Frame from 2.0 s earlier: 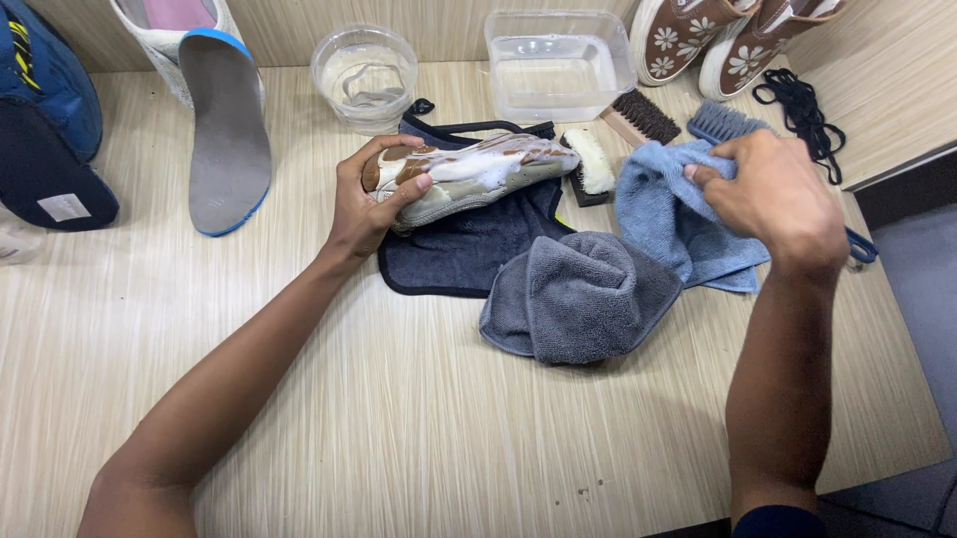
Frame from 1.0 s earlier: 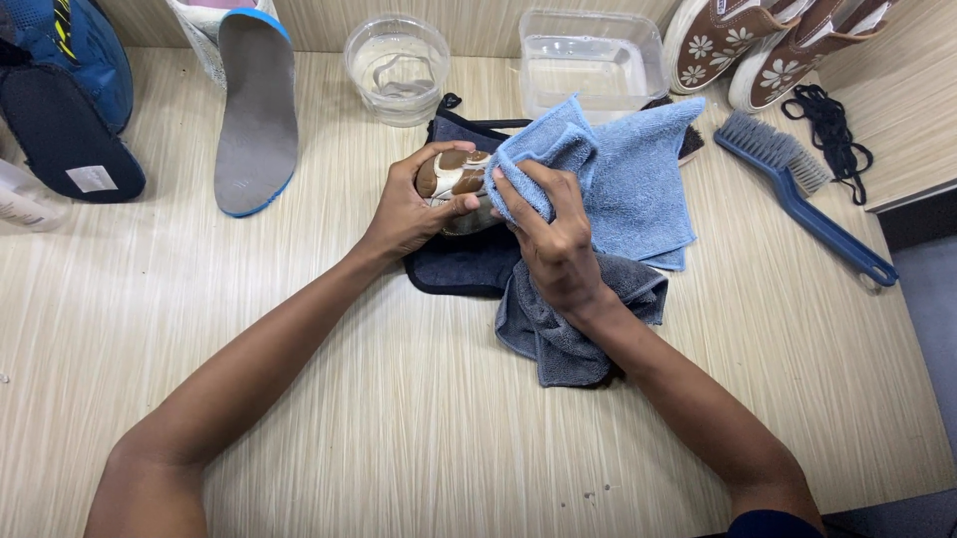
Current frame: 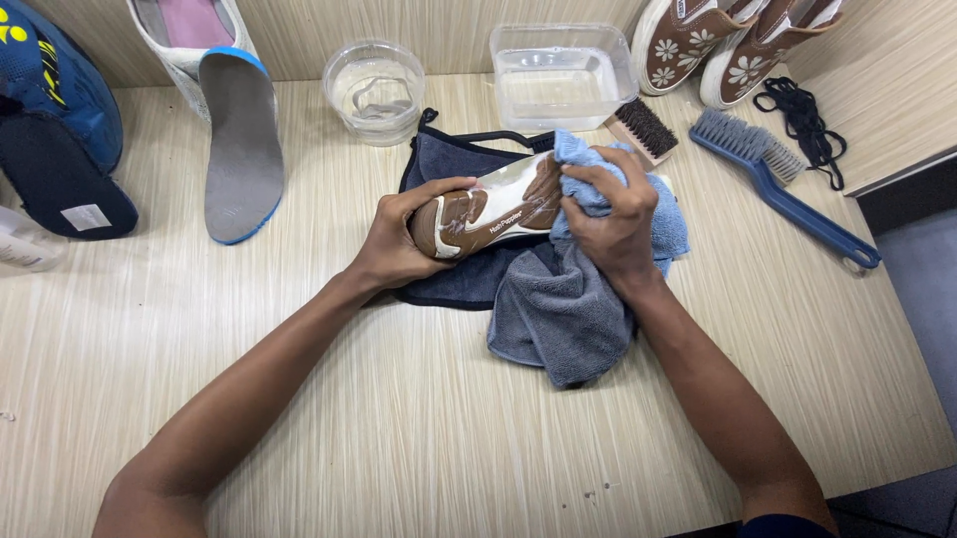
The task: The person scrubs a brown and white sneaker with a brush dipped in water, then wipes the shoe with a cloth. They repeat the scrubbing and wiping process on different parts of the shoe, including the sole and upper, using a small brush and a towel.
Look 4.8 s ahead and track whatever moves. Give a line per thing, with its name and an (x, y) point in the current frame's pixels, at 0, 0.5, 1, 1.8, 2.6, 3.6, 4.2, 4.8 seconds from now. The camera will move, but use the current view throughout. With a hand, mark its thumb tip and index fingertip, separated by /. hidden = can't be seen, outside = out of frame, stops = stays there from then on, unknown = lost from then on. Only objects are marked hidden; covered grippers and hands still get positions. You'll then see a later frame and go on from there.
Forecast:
brown and white sneaker: (505, 203) (501, 227) (517, 227) (484, 246) (467, 211) (480, 194) (484, 180) (489, 182)
light blue towel: (621, 202) (622, 189) (634, 200) (603, 200) (575, 196) (628, 213) (571, 210) (602, 208)
left hand: (466, 253)/(478, 182) (467, 259)/(494, 212) (463, 269)/(513, 241) (454, 273)/(497, 205) (464, 245)/(474, 191) (438, 251)/(442, 169) (428, 250)/(421, 155) (437, 252)/(432, 169)
right hand: (567, 187)/(567, 166) (532, 225)/(515, 187) (586, 199)/(568, 192) (506, 242)/(480, 207) (466, 256)/(454, 230) (609, 163)/(601, 178) (607, 168)/(570, 155) (723, 104)/(712, 92)

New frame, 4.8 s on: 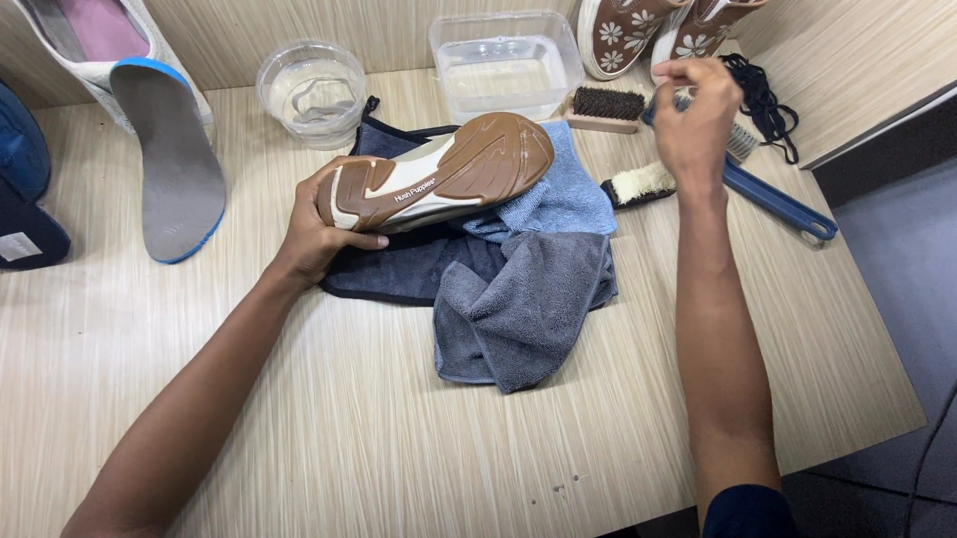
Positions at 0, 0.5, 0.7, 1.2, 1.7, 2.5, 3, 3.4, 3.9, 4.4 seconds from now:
brown and white sneaker: (437, 176) (438, 177) (437, 178) (437, 176) (437, 174) (438, 174) (434, 173) (432, 176) (375, 136) (386, 149)
light blue towel: (556, 197) (556, 197) (556, 197) (556, 197) (556, 197) (556, 197) (556, 197) (556, 197) (511, 178) (667, 158)
blue long-handled brush: (740, 176) (740, 176) (740, 176) (740, 176) (728, 170) (715, 174) stops
left hand: (388, 252)/(377, 167) (392, 251)/(379, 166) (393, 250)/(380, 166) (392, 251)/(381, 166) (392, 251)/(379, 167) (393, 243)/(381, 165) (402, 236)/(378, 160) (401, 224)/(380, 167) (322, 181)/(294, 159) (333, 194)/(313, 160)
right hand: (669, 83)/(657, 71) (645, 134)/(642, 90) (624, 134)/(631, 86) (718, 115)/(722, 111) (706, 138)/(710, 128) (679, 166)/(684, 121) (666, 124)/(672, 105) (648, 186)/(639, 155) (540, 172)/(534, 164) (666, 118)/(641, 97)

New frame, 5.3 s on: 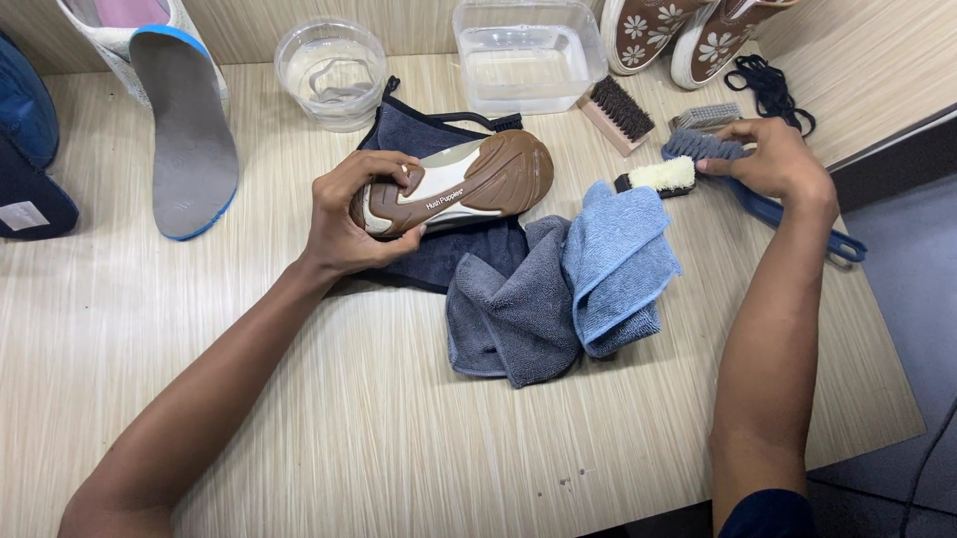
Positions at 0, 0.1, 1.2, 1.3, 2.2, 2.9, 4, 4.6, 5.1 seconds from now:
brown and white sneaker: (456, 184) (446, 170) (432, 165) (440, 172) (445, 178) (441, 184) (445, 189) (451, 184) (462, 186)
dark navy cloth: (446, 232) (446, 232) (442, 222) (438, 208) stops
dark brush with cream bristles: (656, 178) (656, 178) (656, 178) (656, 178) (542, 122) (541, 139) (467, 159) (507, 156) (519, 132)
blue long-handled brush: (755, 194) (738, 183) stops
left hand: (422, 226)/(408, 186) (416, 200)/(385, 167) (396, 189)/(372, 149) (407, 204)/(385, 136) (421, 219)/(405, 146) (427, 226)/(418, 166) (430, 243)/(433, 178) (430, 230)/(429, 173) (463, 220)/(446, 173)
right hand: (698, 167)/(709, 144) (691, 139)/(701, 114) (537, 160)/(531, 137) (559, 164)/(565, 112) (544, 140)/(556, 130) (520, 163)/(539, 127) (442, 176)/(473, 132) (482, 184)/(494, 164) (468, 142)/(504, 137)

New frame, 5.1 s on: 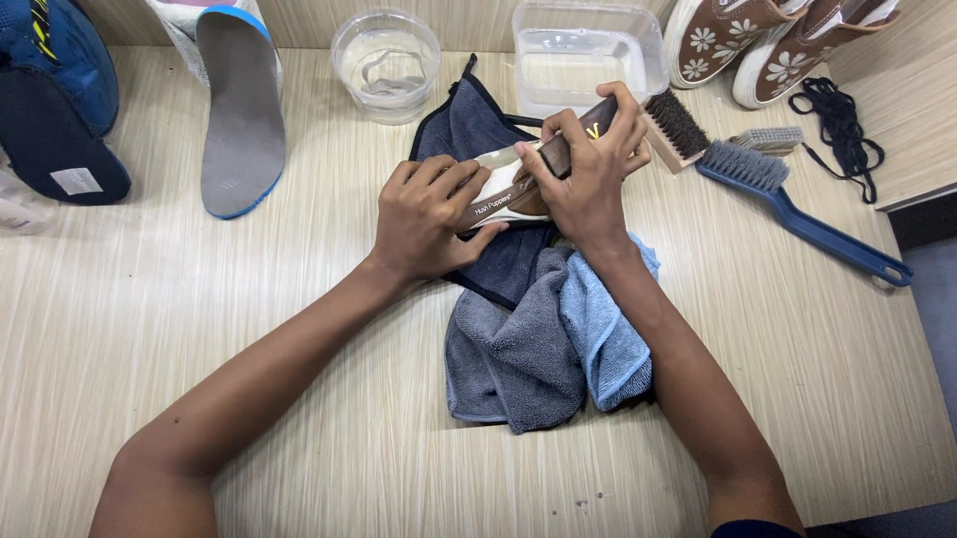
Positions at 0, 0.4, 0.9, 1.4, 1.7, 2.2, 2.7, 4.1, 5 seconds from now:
dark brush with cream bristles: (576, 138) (594, 133) (578, 156) (585, 141) (613, 128) (554, 164) (608, 140) (618, 163) (587, 165)
left hand: (502, 222)/(490, 172) (499, 220)/(489, 170) (493, 225)/(484, 179) (503, 227)/(481, 185) (492, 225)/(483, 188) (493, 228)/(481, 194) (492, 225)/(481, 189) stops
right hand: (517, 142)/(555, 140) (544, 128)/(576, 135) (526, 179)/(584, 114) (531, 142)/(586, 113) (572, 129)/(639, 88) (506, 197)/(544, 133) (549, 148)/(590, 108) (573, 179)/(612, 159) (546, 199)/(570, 168)

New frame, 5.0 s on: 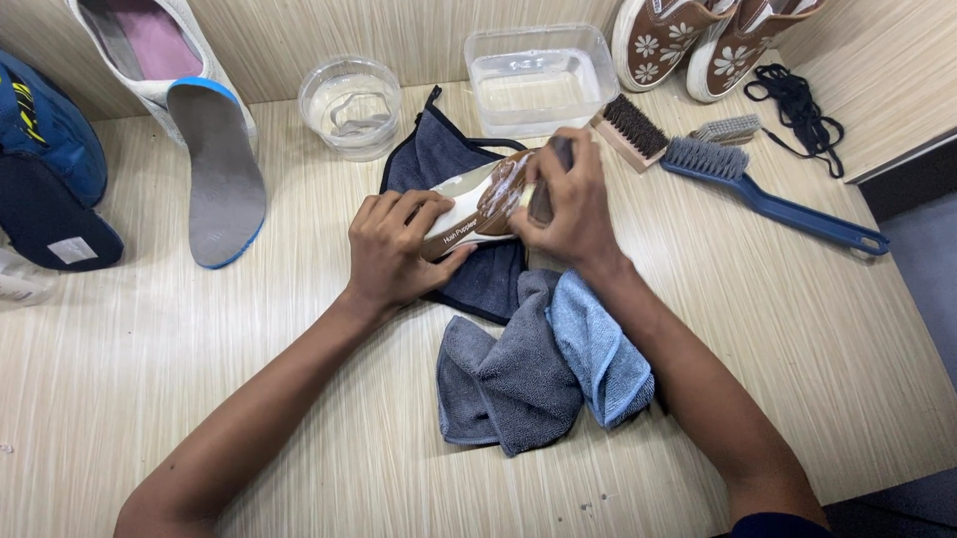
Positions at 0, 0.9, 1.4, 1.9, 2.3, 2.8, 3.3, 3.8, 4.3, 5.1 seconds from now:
dark brush with cream bristles: (547, 179) (525, 206) (572, 160) (549, 199) (568, 173) (545, 197) (576, 158) (530, 191) (554, 168) (539, 145)
right hand: (517, 215)/(536, 183) (505, 252)/(508, 211) (544, 184)/(567, 158) (527, 241)/(536, 206) (546, 206)/(559, 181) (528, 239)/(535, 205) (547, 184)/(567, 162) (501, 223)/(521, 192) (508, 174)/(548, 134) (537, 162)/(511, 139)

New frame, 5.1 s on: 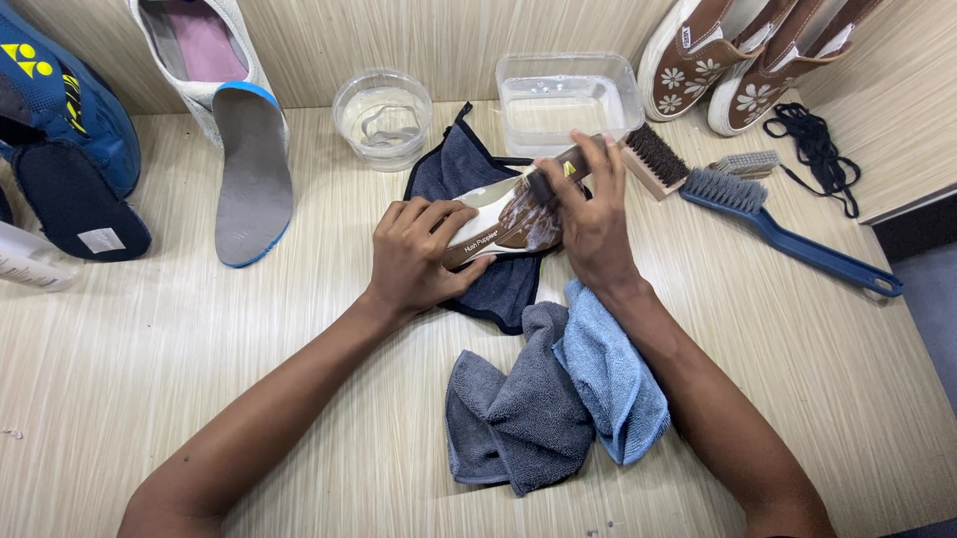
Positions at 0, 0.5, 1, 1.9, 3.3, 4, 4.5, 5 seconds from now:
dark brush with cream bristles: (565, 169) (552, 183) (548, 201) (583, 76) (582, 64) (574, 70) (575, 64) (582, 37)
right hand: (562, 185)/(538, 162) (522, 214)/(526, 178) (519, 229)/(526, 205) (549, 74)/(627, 41) (542, 67)/(623, 30) (530, 81)/(587, 53) (547, 61)/(589, 56) (570, 19)/(576, 15)

